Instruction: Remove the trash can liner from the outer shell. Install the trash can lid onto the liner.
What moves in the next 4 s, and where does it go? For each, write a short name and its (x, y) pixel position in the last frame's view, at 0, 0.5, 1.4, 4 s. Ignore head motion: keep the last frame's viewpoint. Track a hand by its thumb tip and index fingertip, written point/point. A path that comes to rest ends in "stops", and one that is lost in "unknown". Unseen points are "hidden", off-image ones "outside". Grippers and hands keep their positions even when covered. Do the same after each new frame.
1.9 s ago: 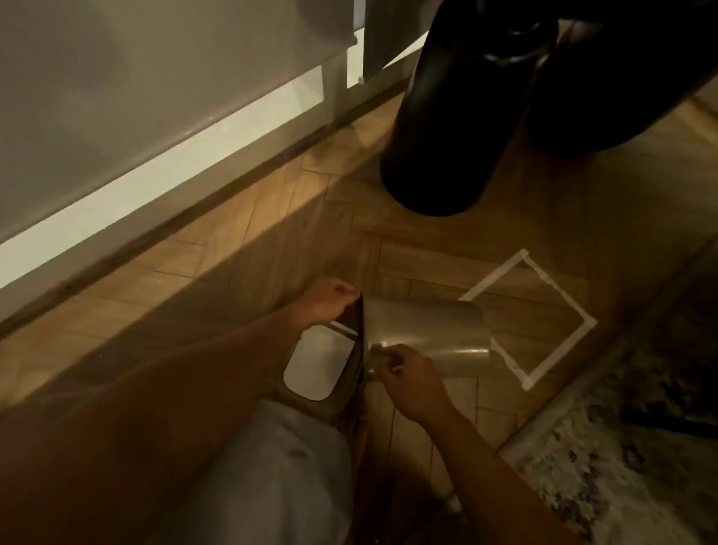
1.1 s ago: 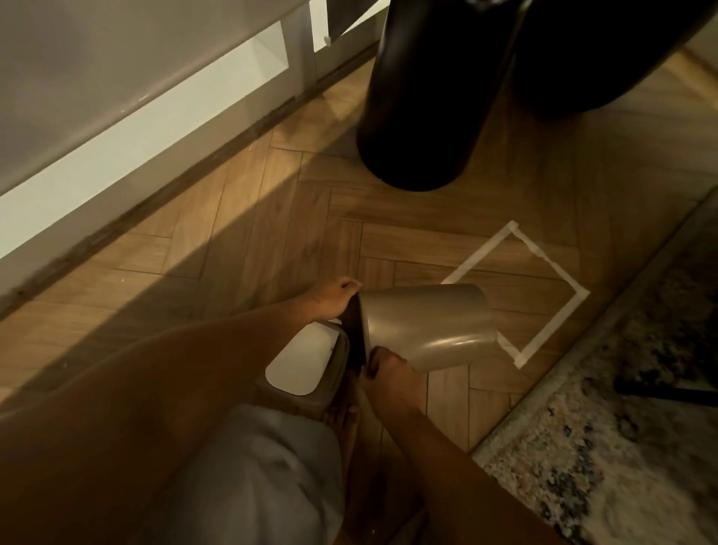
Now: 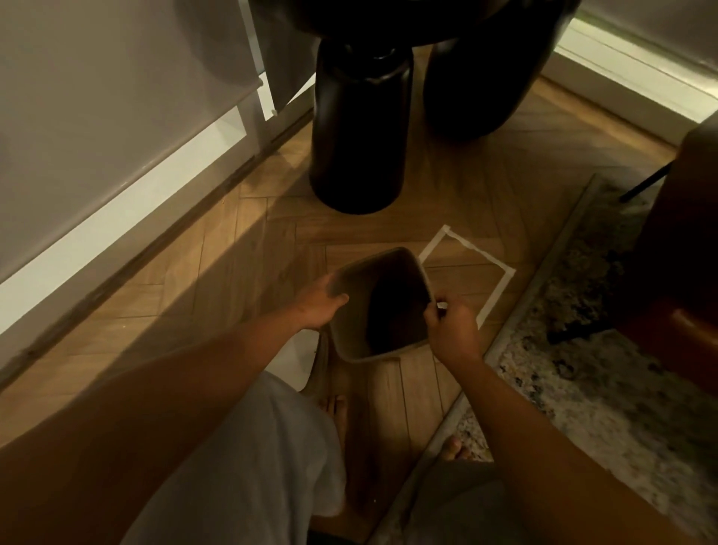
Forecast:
beige plastic trash can body: (384, 306) (415, 317) (433, 345) (424, 358)
beige lid with white swing flap: (295, 358) (295, 358) hidden (280, 339)
left hand: (350, 294)/(342, 270) (386, 330)/(383, 292) (381, 369)/(406, 303) (253, 294)/(259, 300)
right hand: (432, 305)/(430, 299) (452, 349)/(462, 323) (431, 404)/(476, 340) (298, 324)/(316, 322)

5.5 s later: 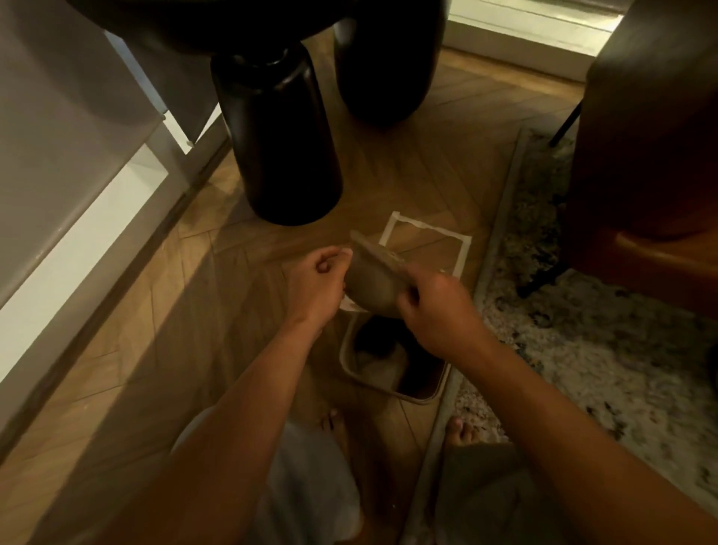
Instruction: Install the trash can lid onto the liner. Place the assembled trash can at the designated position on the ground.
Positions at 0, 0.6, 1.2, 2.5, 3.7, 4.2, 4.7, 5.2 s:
beige plastic trash can body: (393, 357) (393, 357) (393, 357) (393, 357) (397, 393) (394, 390) (396, 378) (404, 359)
beige lid with white swing flap: (379, 278) (414, 262) (418, 272) (406, 333) (407, 334) (406, 333) (410, 322) (417, 305)
left hand: (347, 251)/(345, 251) (335, 230)/(320, 232) (372, 245)/(367, 260) (375, 326)/(371, 298) (376, 370)/(361, 317) (372, 380)/(362, 313) (372, 359)/(362, 304) (381, 346)/(371, 288)
right hand: (401, 289)/(390, 272) (474, 243)/(464, 236) (479, 265)/(469, 261) (439, 340)/(446, 362) (425, 392)/(449, 333) (419, 403)/(461, 333) (423, 385)/(455, 319) (430, 364)/(459, 305)

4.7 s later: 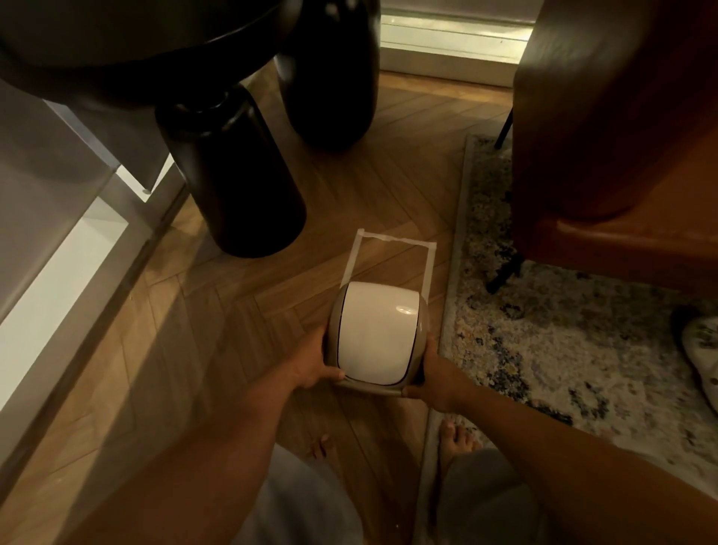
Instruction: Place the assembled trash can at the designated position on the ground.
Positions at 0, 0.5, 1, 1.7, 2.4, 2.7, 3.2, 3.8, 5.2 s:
beige plastic trash can body: (372, 392) (378, 355) (391, 293) (403, 257) (405, 224) (404, 211) (405, 219) (401, 235) (404, 217)
beige lid with white swing flap: (378, 334) (383, 316) (391, 277) (394, 252) (397, 211) (401, 197) (399, 200) (396, 222) (400, 198)
left hand: (346, 377)/(331, 324) (353, 363)/(338, 307) (363, 320)/(346, 270) (367, 292)/(352, 259) (371, 247)/(362, 218) (376, 233)/(368, 203) (373, 235)/(362, 208) (369, 259)/(356, 229) (368, 234)/(357, 212)
right hand: (399, 395)/(421, 324) (403, 373)/(423, 310) (411, 331)/(434, 271) (423, 297)/(436, 256) (421, 254)/(430, 215) (422, 238)/(430, 206) (423, 238)/(433, 205) (418, 265)/(431, 226) (420, 241)/(436, 204)

